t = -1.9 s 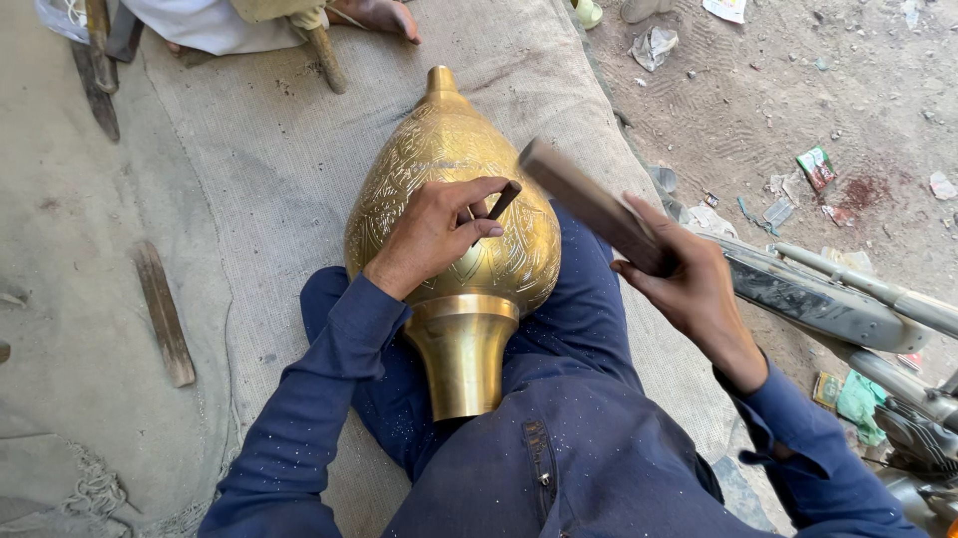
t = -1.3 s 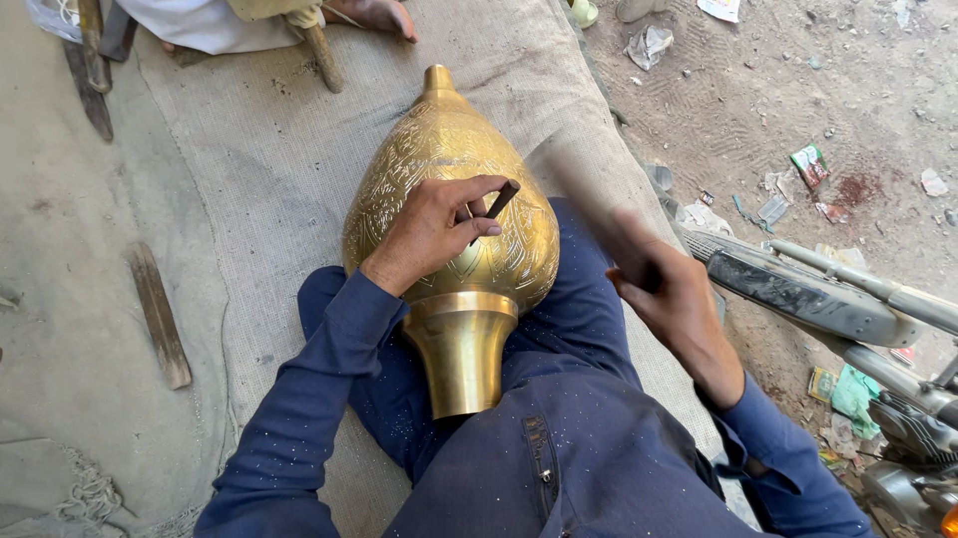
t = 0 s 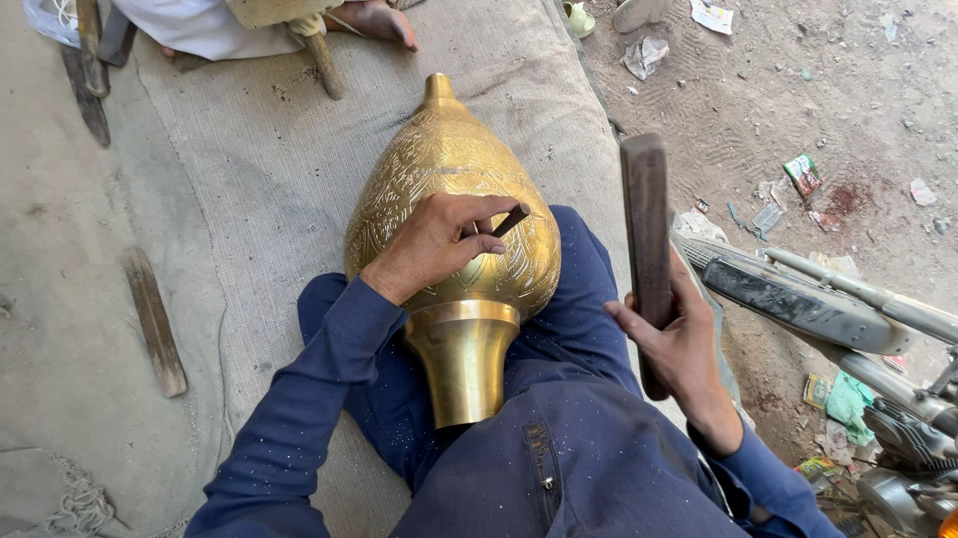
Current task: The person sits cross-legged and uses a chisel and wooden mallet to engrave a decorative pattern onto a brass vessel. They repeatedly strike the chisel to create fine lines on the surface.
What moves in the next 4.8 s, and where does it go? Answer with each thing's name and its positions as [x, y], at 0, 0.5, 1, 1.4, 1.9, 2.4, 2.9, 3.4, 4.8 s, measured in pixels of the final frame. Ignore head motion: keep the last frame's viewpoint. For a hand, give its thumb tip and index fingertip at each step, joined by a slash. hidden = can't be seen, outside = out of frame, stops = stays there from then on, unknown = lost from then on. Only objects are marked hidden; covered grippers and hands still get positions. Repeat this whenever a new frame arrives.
small dark metal chisel: [501, 229] [504, 232] [502, 241] [497, 245] [446, 182] [480, 196] [481, 195] [485, 201] [489, 208]
flat wooden mallet stick: [650, 266] [644, 268] [629, 280] [652, 286] [618, 299] [597, 246] [626, 184] [621, 218] [615, 235]
left hand: [503, 249]/[517, 203] [503, 252]/[518, 205] [499, 259]/[518, 216] [495, 261]/[516, 221] [461, 195]/[449, 152] [491, 212]/[487, 158] [490, 215]/[488, 161] [491, 220]/[495, 165] [495, 230]/[502, 178]
right hand: [609, 309]/[642, 239] [606, 312]/[648, 241] [606, 323]/[656, 254] [599, 322]/[647, 260] [582, 323]/[611, 264] [586, 282]/[595, 211] [602, 232]/[619, 145] [603, 252]/[615, 174] [602, 267]/[623, 189]

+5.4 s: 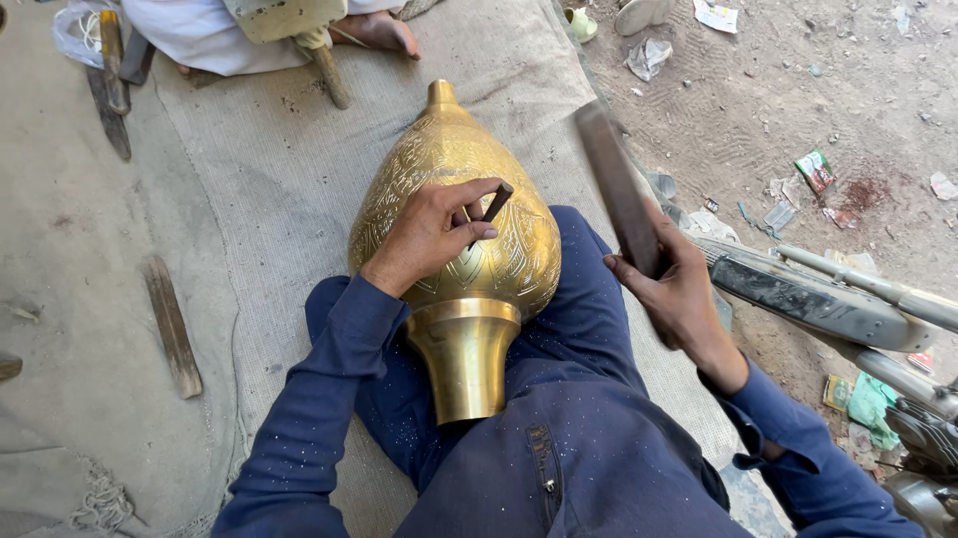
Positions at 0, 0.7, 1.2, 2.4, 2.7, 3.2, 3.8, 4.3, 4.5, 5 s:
small dark metal chisel: [489, 214] [492, 216] [493, 224] [446, 187] [447, 190] [446, 192] [447, 198] [447, 202] stops
flat wooden mallet stick: [632, 224] [634, 232] [643, 230] [556, 114] [580, 144] [562, 135] [552, 130] [537, 132] [561, 148] [547, 150]
left hand: [494, 237]/[502, 181] [495, 237]/[505, 184] [493, 245]/[508, 197] [464, 198]/[441, 153] [464, 198]/[440, 153] [464, 201]/[437, 156] [465, 205]/[433, 164] [467, 211]/[433, 169] stops
right hand: [605, 270]/[627, 195] [605, 274]/[630, 202] [608, 276]/[636, 207] [547, 155]/[507, 79] [543, 164]/[503, 85] [532, 172]/[493, 85] [528, 174]/[484, 96] [527, 183]/[483, 102] [528, 187]/[482, 116] [521, 191]/[477, 120]

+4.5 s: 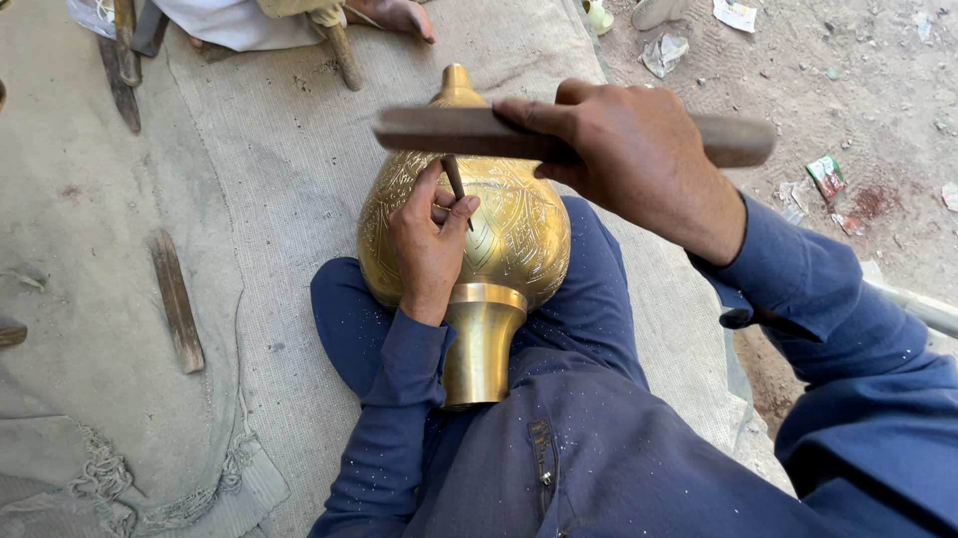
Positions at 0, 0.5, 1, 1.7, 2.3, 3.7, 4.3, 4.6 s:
small dark metal chisel: [458, 190] [459, 195] [459, 201] [459, 209] [441, 192] [506, 197] [484, 180] [493, 183]
flat wooden mallet stick: [575, 136] [561, 137] [555, 139] [588, 164] [584, 227] [619, 247] [645, 149] [635, 196]
left hand: [476, 200]/[444, 156] [476, 204]/[444, 161] [475, 209]/[443, 172] [479, 215]/[448, 178] [457, 196]/[424, 167] [503, 215]/[525, 171] [493, 200]/[490, 151] [494, 204]/[504, 157]
right hand: [540, 175]/[497, 100] [532, 178]/[492, 103] [544, 185]/[507, 107] [551, 198]/[507, 130] [576, 259]/[576, 181] [601, 285]/[624, 217] [614, 201]/[631, 115] [614, 233]/[633, 149]

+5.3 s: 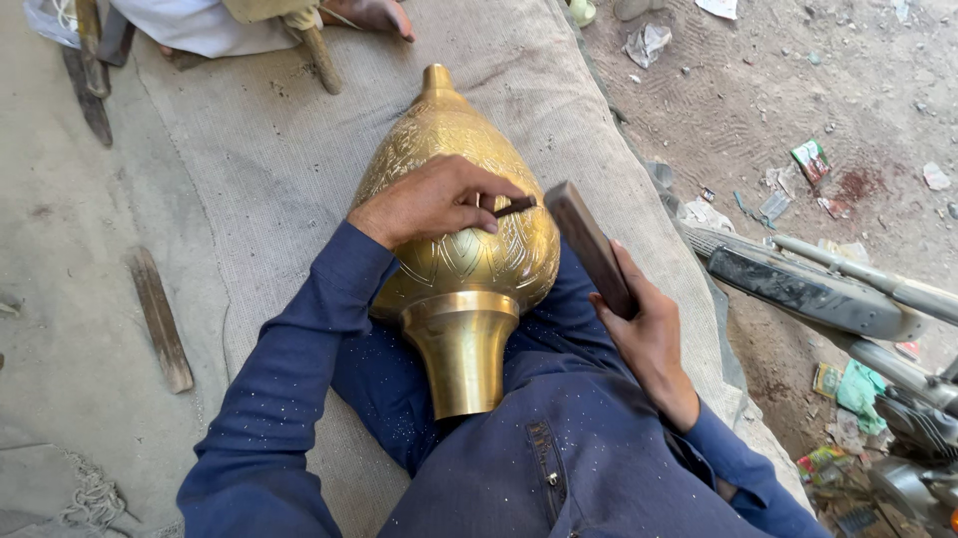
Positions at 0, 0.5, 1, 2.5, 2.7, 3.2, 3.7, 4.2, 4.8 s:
small dark metal chisel: [504, 211] [499, 205] [476, 180] [427, 195] [432, 190] [451, 184] [438, 191] [435, 193] [456, 187]
flat wooden mallet stick: [606, 272] [624, 253] [625, 169] [599, 87] [622, 90] [645, 119] [608, 97] [565, 92] [643, 122]
left hand: [499, 234]/[528, 194] [496, 222]/[525, 188] [483, 201]/[486, 152] [449, 194]/[411, 173] [454, 192]/[419, 165] [467, 193]/[440, 146] [458, 196]/[423, 163] [454, 191]/[410, 164] [472, 192]/[443, 150]
right hand: [589, 304]/[618, 245] [592, 278]/[633, 221] [594, 211]/[610, 132] [522, 123]/[459, 79] [536, 122]/[477, 81] [593, 159]/[551, 97] [551, 153]/[490, 77] [536, 145]/[484, 66] [580, 161]/[534, 88]

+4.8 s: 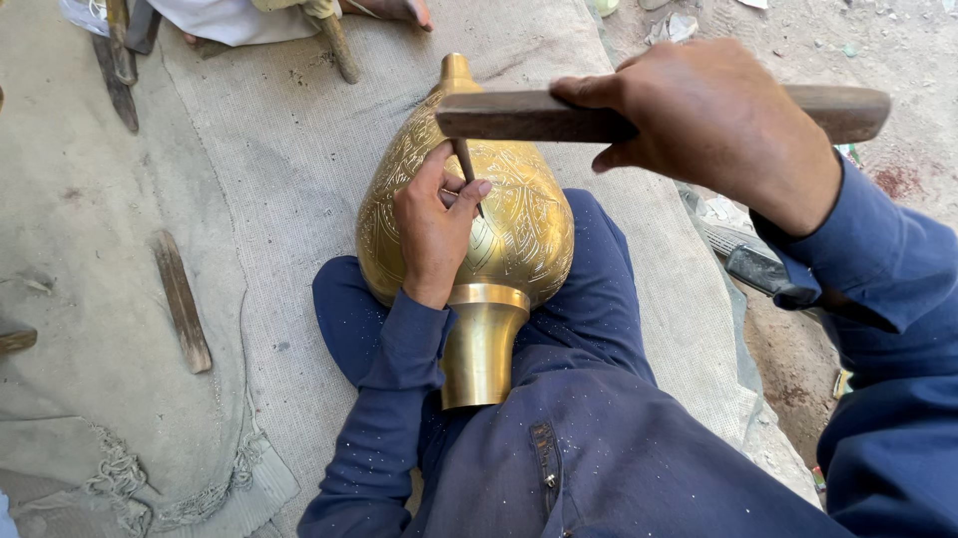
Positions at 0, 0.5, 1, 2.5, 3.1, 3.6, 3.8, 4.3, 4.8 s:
small dark metal chisel: [470, 178] [504, 182] [525, 210] [472, 165] [460, 174] [460, 184] [451, 188] stops
flat wooden mallet stick: [662, 115] [659, 197] [643, 285] [632, 195] [619, 127] [648, 126] [616, 111] [633, 118] [623, 113]
left hand: [486, 183]/[458, 141] [510, 202]/[519, 149] [514, 229]/[551, 191] [488, 182]/[480, 134] [480, 188]/[459, 142] [479, 193]/[453, 151] [471, 193]/[435, 152] [471, 196]/[437, 165] [472, 190]/[432, 156]
right hand: [596, 154]/[550, 78] [637, 241]/[647, 156] [601, 305]/[650, 248] [618, 230]/[614, 158] [588, 158]/[553, 69] [593, 167]/[540, 92] [570, 160]/[529, 58] [561, 169]/[509, 85] [569, 154]/[520, 56]

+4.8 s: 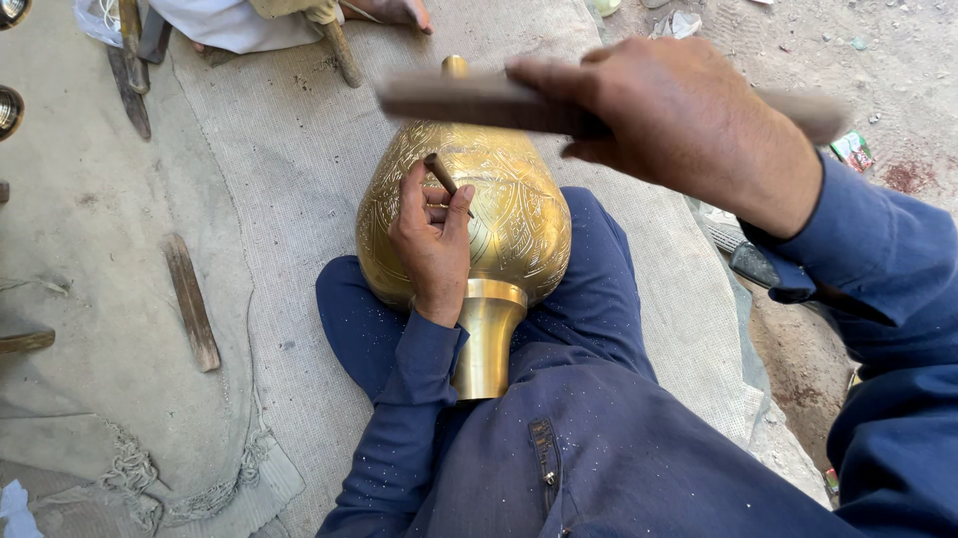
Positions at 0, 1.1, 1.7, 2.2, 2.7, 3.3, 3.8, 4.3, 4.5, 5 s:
small dark metal chisel: [449, 185] [509, 191] [472, 179] [489, 187] [506, 202] [495, 190] [455, 183] [447, 190] [477, 191] [472, 187]
flat wooden mallet stick: [614, 109] [662, 222] [633, 169] [631, 201] [642, 230] [615, 214] [627, 119] [624, 131] [620, 161] [625, 150]
left hand: [471, 189]/[431, 157] [508, 216]/[523, 168] [485, 196]/[474, 146] [495, 208]/[499, 154] [502, 226]/[522, 179] [494, 210]/[510, 164] [472, 195]/[453, 153] [467, 197]/[438, 160] [486, 207]/[476, 156] [486, 201]/[473, 153]
right hand: [562, 151]/[511, 55] [621, 266]/[662, 189] [602, 209]/[618, 119] [607, 235]/[610, 153] [605, 267]/[646, 197] [598, 246]/[621, 175] [592, 161]/[556, 85] [580, 153]/[537, 96] [590, 188]/[571, 122] [606, 189]/[588, 105]

